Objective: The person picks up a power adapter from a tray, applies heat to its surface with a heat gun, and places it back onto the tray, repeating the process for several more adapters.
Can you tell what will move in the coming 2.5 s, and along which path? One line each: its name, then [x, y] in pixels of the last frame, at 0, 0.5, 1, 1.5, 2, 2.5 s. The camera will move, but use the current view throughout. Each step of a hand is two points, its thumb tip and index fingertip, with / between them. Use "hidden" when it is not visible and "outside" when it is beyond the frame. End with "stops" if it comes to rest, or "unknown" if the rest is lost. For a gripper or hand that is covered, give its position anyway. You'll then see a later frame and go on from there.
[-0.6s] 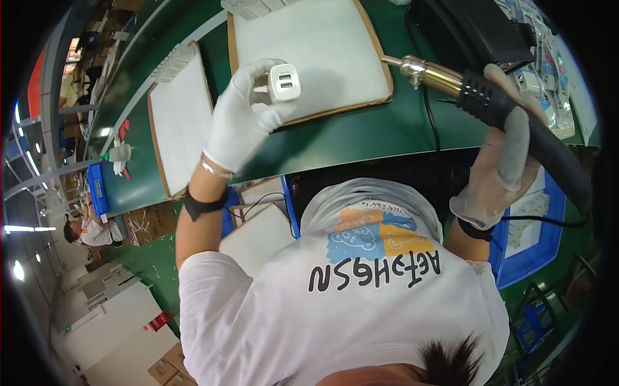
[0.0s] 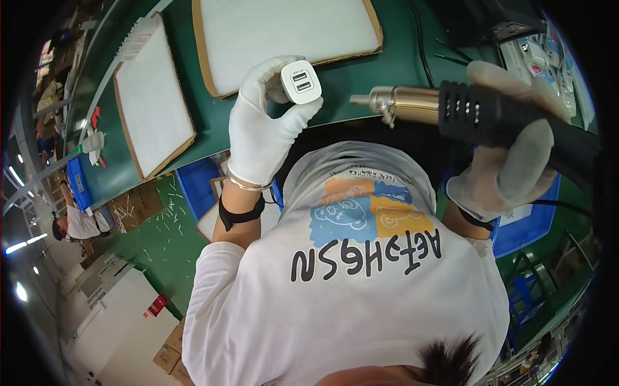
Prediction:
black heat gun with metal nozzle: [479, 114] [461, 81] [448, 96] [443, 95] [436, 73] [435, 91]
right hand: [544, 134]/[526, 71] [526, 102]/[501, 43] [521, 105]/[486, 50] [511, 110]/[470, 47] [492, 89]/[467, 22] [496, 89]/[470, 35]

